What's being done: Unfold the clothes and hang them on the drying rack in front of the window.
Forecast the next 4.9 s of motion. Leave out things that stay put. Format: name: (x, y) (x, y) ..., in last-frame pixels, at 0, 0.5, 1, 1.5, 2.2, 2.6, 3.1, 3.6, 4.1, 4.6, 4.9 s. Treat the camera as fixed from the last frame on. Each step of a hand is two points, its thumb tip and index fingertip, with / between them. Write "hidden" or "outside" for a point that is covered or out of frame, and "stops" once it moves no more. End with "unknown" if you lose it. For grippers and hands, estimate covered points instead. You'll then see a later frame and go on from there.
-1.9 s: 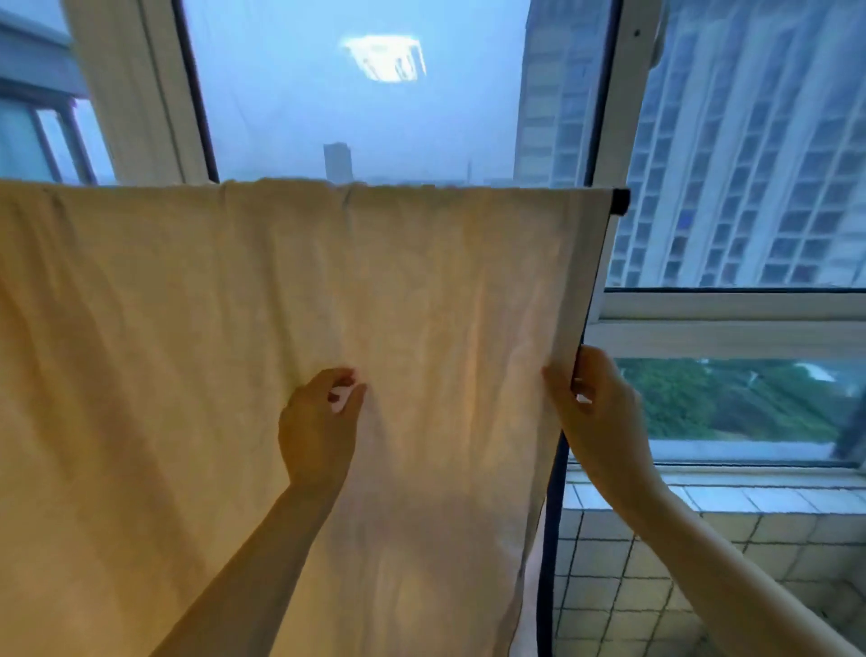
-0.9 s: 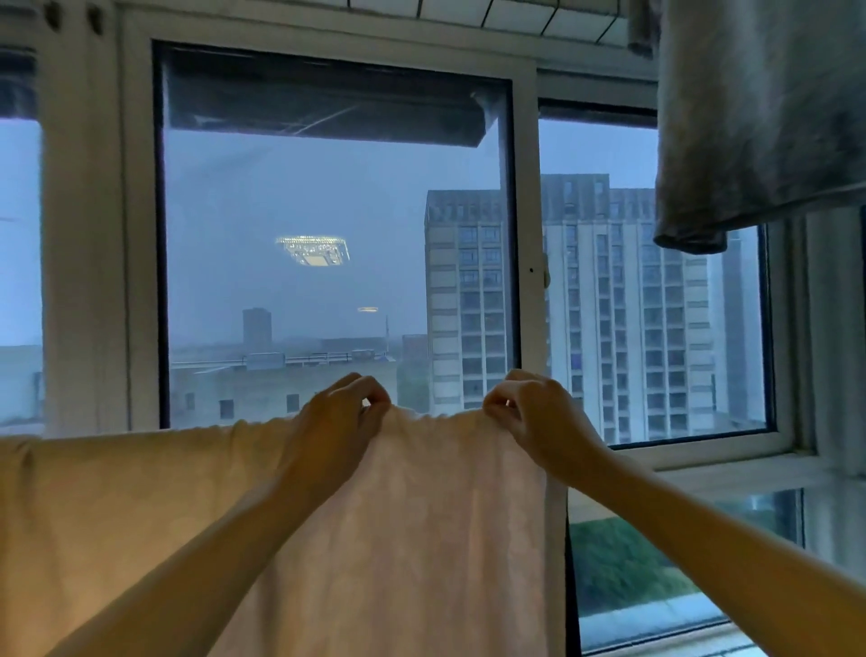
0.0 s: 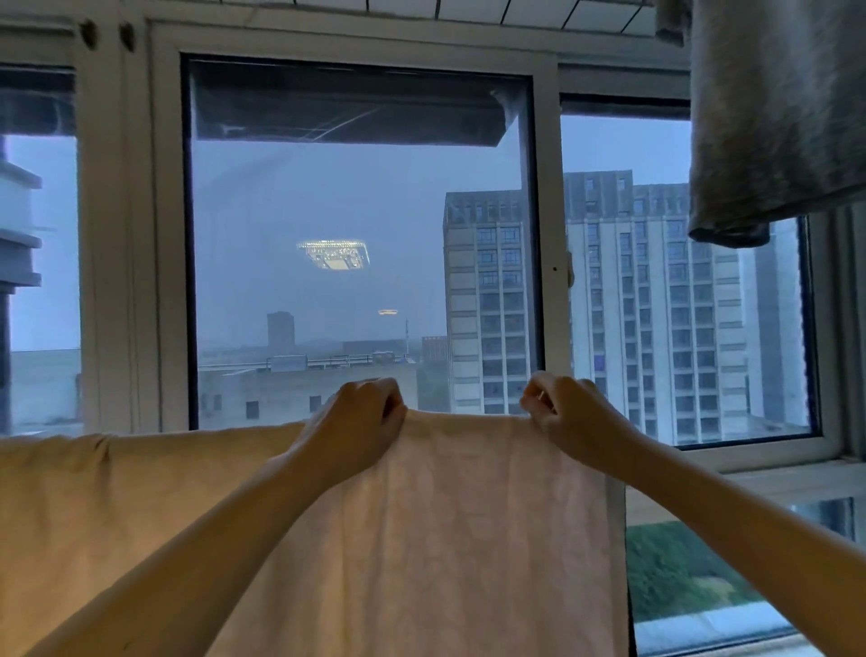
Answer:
beige cloth sheet: (379, 549) (313, 550) (158, 557) (153, 567) (201, 565) (173, 592) (185, 590) (162, 590) (54, 601) outside outside
left hand: (401, 402)/(397, 415) (332, 414)/(326, 431) (120, 444)/(136, 440) (172, 398)/(180, 404) (232, 414)/(249, 411) (170, 419)/(182, 425) (242, 401)/(258, 406) (120, 437)/(134, 433) (120, 434)/(152, 417) outside outside
right hand: (521, 399)/(524, 409) (415, 407)/(411, 410) (232, 422)/(247, 409) (277, 391)/(276, 402) (327, 400)/(326, 400) (303, 412)/(306, 414) (318, 388)/(320, 394) (334, 397)/(327, 399) (196, 403)/(195, 416) (47, 434)/(84, 411) outside/(6, 421)

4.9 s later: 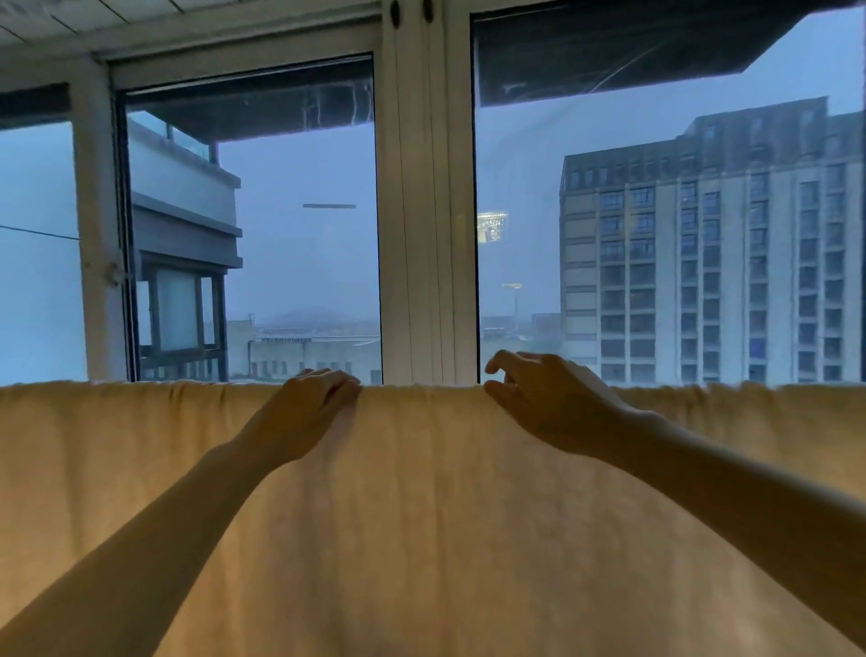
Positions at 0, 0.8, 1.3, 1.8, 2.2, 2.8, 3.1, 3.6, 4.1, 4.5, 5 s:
beige cloth sheet: (433, 522) (343, 528) (375, 514) (409, 504) (432, 503) (449, 510) (465, 507) (545, 523) (617, 532) (672, 533) (725, 547)
left hand: (351, 385)/(360, 386) (282, 374)/(290, 378) (359, 388)/(369, 379) (363, 373)/(364, 379) (421, 378)/(427, 383) (474, 381)/(480, 376) (464, 374)/(470, 380) (589, 386)/(593, 382) (615, 362)/(613, 373) (726, 372)/(727, 375) (780, 359)/(781, 371)
right hand: (485, 373)/(486, 364) (444, 361)/(446, 372) (477, 367)/(478, 376) (531, 365)/(542, 386) (526, 380)/(544, 407) (533, 387)/(535, 389) (571, 363)/(569, 377) (716, 387)/(695, 379) (807, 360)/(784, 364) outside outside

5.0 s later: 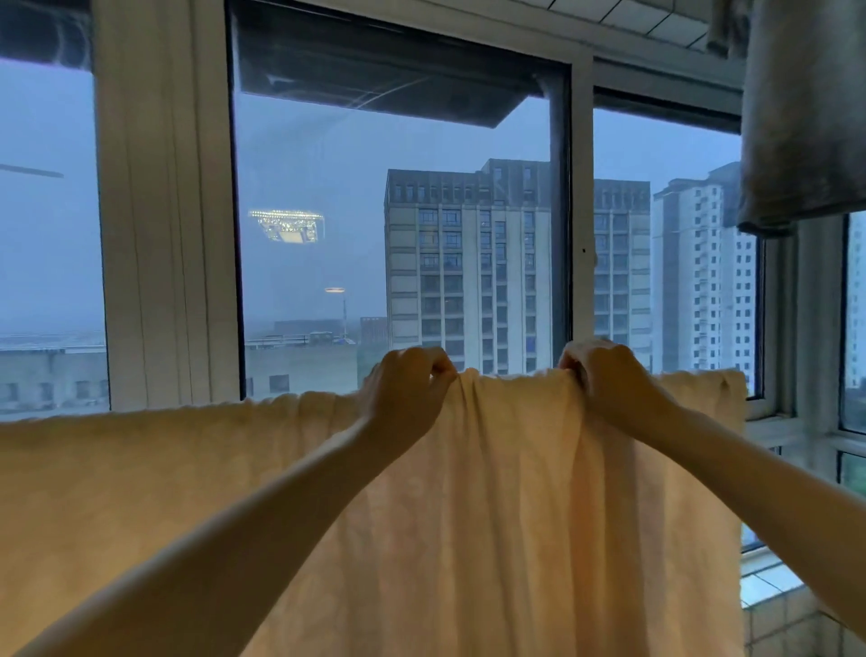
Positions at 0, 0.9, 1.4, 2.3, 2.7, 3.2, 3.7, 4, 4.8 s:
beige cloth sheet: (413, 528) (210, 576) outside outside outside outside outside outside outside
left hand: (450, 361)/(453, 371) (169, 407)/(183, 388) outside outside outside outside outside outside outside
right hand: (573, 368)/(570, 383) (308, 376)/(309, 387) (61, 414)/(80, 396) outside outside outside outside outside outside

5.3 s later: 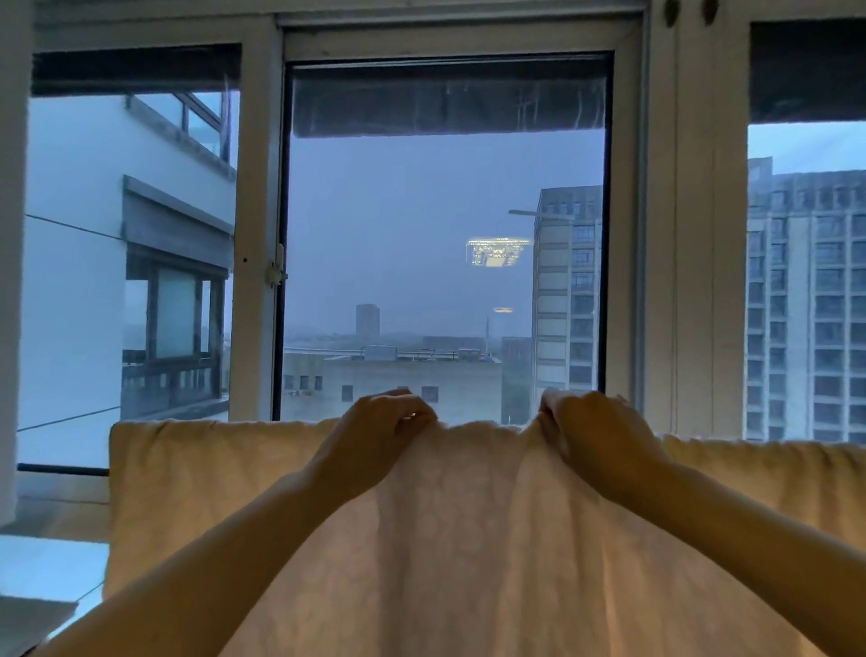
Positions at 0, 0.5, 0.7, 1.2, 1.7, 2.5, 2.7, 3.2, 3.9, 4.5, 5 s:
beige cloth sheet: (480, 542) (463, 547) (452, 556) (461, 553) (389, 549) (276, 563) (257, 567) (213, 566) (165, 563) (227, 540) (189, 564)
left hand: (426, 414)/(437, 416) (316, 426)/(328, 421) (319, 415)/(327, 413) (385, 408)/(396, 411) (271, 421)/(286, 416) (124, 436)/(122, 415) (99, 436)/(96, 448) outside outside (109, 450)/(106, 463) (3, 526)/outside
right hand: (539, 407)/(541, 417) (437, 420)/(444, 420) (446, 415)/(439, 418) (476, 413)/(477, 412) (346, 418)/(353, 414) (259, 415)/(272, 422) (239, 414)/(252, 423) (184, 408)/(198, 421) (118, 416)/(133, 433) (200, 415)/(204, 424) (148, 413)/(152, 428)

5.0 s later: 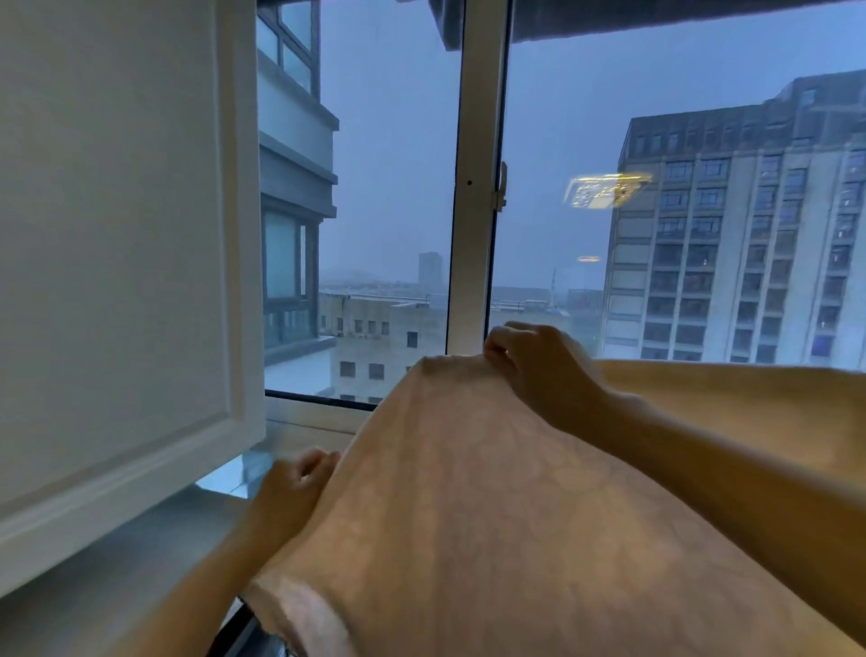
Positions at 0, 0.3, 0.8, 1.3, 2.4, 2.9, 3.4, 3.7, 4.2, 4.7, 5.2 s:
beige cloth sheet: (568, 515) (574, 529) (576, 560) (549, 566) (659, 551) (707, 571) (786, 561) (782, 560) (718, 550) (695, 540) (811, 563)
left hand: (341, 450)/(335, 485) (332, 526)/(322, 553) (354, 590)/outside (211, 549)/(235, 540) (419, 325)/(420, 335) (528, 356)/(532, 349) (601, 345)/(592, 361) (552, 333)/(547, 337) (423, 350)/(420, 378) (393, 349)/(389, 362) (620, 360)/(597, 366)
right hand: (491, 345)/(494, 362) (473, 342)/(474, 353) (477, 348)/(485, 359) (485, 338)/(488, 355) (617, 334)/(615, 343) (649, 364)/(645, 365) (819, 363)/(804, 361) (746, 347)/(744, 354) (712, 356)/(717, 372) (699, 345)/(698, 354) (755, 348)/(746, 352)

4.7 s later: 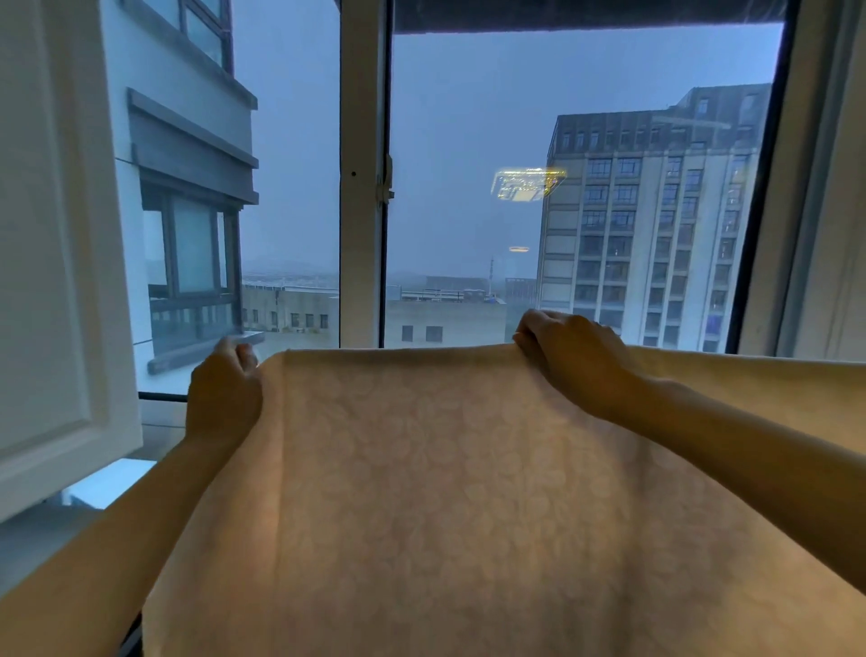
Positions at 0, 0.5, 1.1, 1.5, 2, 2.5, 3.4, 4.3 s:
beige cloth sheet: (514, 501) (592, 509) (676, 496) (721, 487) (741, 482) (758, 485) (854, 500) outside
left hand: (248, 343)/(249, 357) (450, 346)/(443, 352) (596, 335)/(563, 361) (691, 349)/(658, 353) (663, 342)/(623, 355) (728, 358)/(701, 346) (784, 352)/(743, 362) outside
right hand: (516, 329)/(522, 338) (562, 330)/(558, 334) (711, 344)/(696, 340) (757, 342)/(737, 346) (827, 359)/(804, 353) outside/(847, 348) outside outside

